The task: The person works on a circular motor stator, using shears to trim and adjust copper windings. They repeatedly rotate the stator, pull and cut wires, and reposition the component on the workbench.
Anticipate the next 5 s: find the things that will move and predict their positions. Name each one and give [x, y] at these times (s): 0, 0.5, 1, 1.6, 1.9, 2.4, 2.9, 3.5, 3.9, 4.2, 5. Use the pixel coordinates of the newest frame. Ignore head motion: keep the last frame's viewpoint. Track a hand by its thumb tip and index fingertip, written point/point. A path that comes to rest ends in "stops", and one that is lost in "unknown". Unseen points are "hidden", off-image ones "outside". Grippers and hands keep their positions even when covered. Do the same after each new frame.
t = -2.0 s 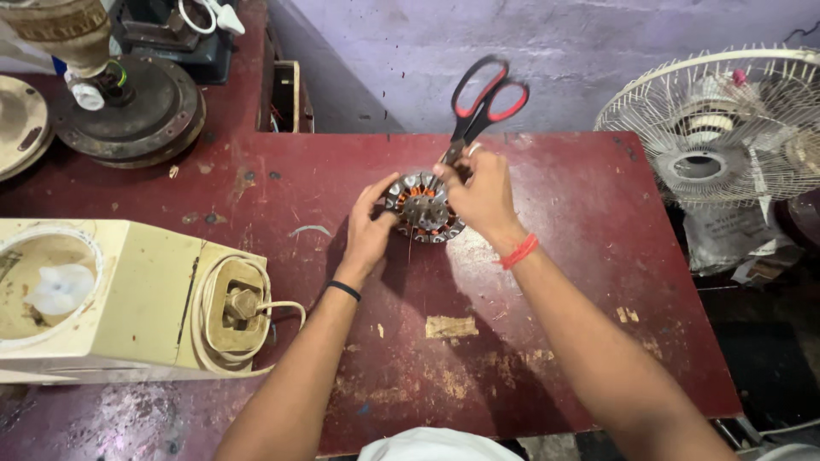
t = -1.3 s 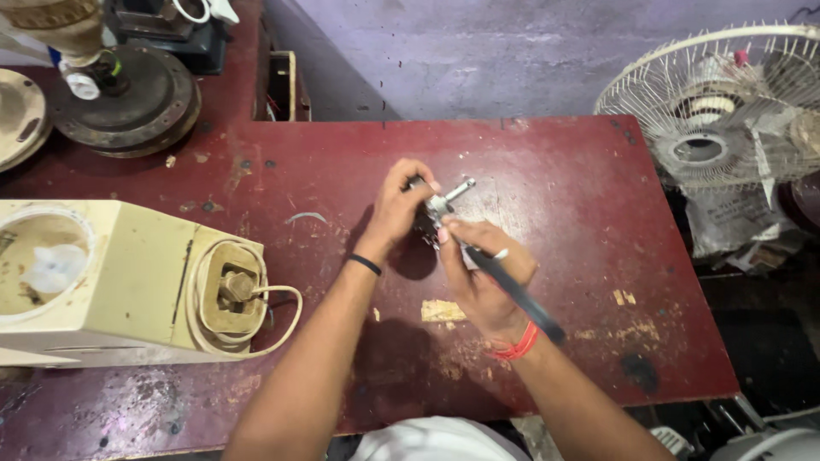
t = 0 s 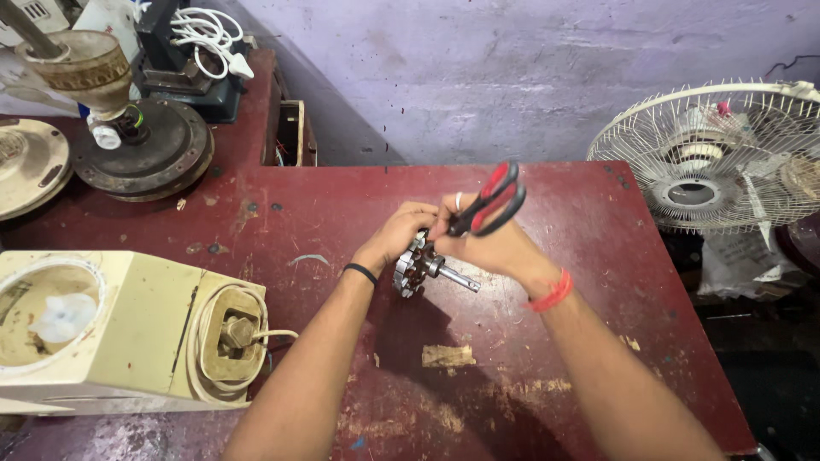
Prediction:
circular motor stator with copper windings: [418, 264] [420, 261] [425, 256] [441, 239] [444, 235] [435, 234] [427, 238] [413, 234] [412, 227] [412, 227] [428, 235]
red and black handled scissors: [482, 209] [487, 200] [554, 163] [518, 262] [513, 271] [501, 279] stops
left hand: [433, 220]/[443, 226] [449, 214]/[441, 230] [431, 208]/[437, 220] [411, 194]/[419, 194] [418, 180]/[423, 193] [414, 182]/[415, 202] [426, 225]/[421, 207] [393, 230]/[398, 196] [383, 234]/[389, 205] [383, 229]/[390, 200] [414, 204]/[422, 194]
right hand: [436, 244]/[440, 233] [443, 239]/[450, 233] [499, 200]/[498, 197] [517, 272]/[518, 279] [506, 284]/[515, 278] [447, 217]/[454, 184] [432, 225]/[431, 194] [435, 240]/[443, 229] [392, 242]/[401, 238] [408, 241]/[416, 239] [476, 223]/[478, 223]

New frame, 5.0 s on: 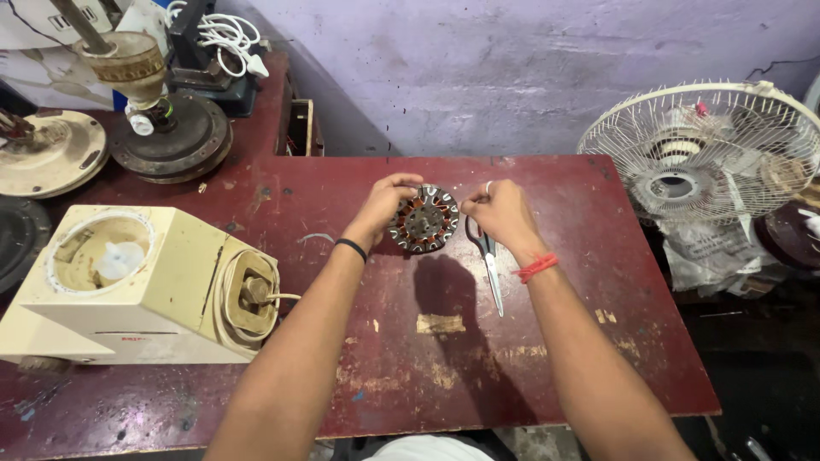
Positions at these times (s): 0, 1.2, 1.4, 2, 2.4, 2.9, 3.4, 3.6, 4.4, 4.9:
left hand: [413, 191]/[421, 182] [412, 205]/[422, 189] [410, 202]/[418, 197] [396, 205]/[415, 199] [401, 206]/[411, 205] [407, 202]/[414, 201] [415, 210]/[417, 187] [417, 208]/[417, 188] [421, 222]/[422, 210] [424, 205]/[401, 184]
right hand: [467, 205]/[469, 206] [440, 178]/[442, 178] [453, 188]/[452, 191] [435, 197]/[427, 190] [444, 213]/[436, 209] [435, 241]/[428, 238] [431, 266]/[424, 261] [420, 299]/[414, 292] [452, 202]/[450, 208] [456, 172]/[461, 183]

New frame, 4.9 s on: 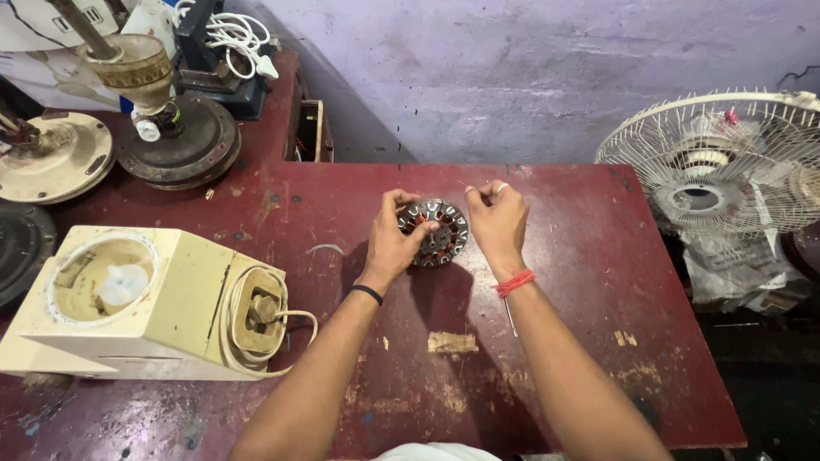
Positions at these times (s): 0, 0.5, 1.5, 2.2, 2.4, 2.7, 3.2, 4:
left hand: [436, 222]/[412, 198] [425, 216]/[422, 201] [415, 216]/[424, 209] [431, 221]/[425, 205] [429, 220]/[425, 204] [431, 220]/[427, 203] [422, 218]/[422, 199] [429, 220]/[423, 205]
right hand: [471, 187]/[476, 199] [458, 219]/[459, 225] [442, 288]/[445, 300] [443, 287]/[441, 289] [447, 298]/[445, 302] [439, 329]/[439, 332] [465, 266]/[482, 238] [437, 225]/[444, 197]

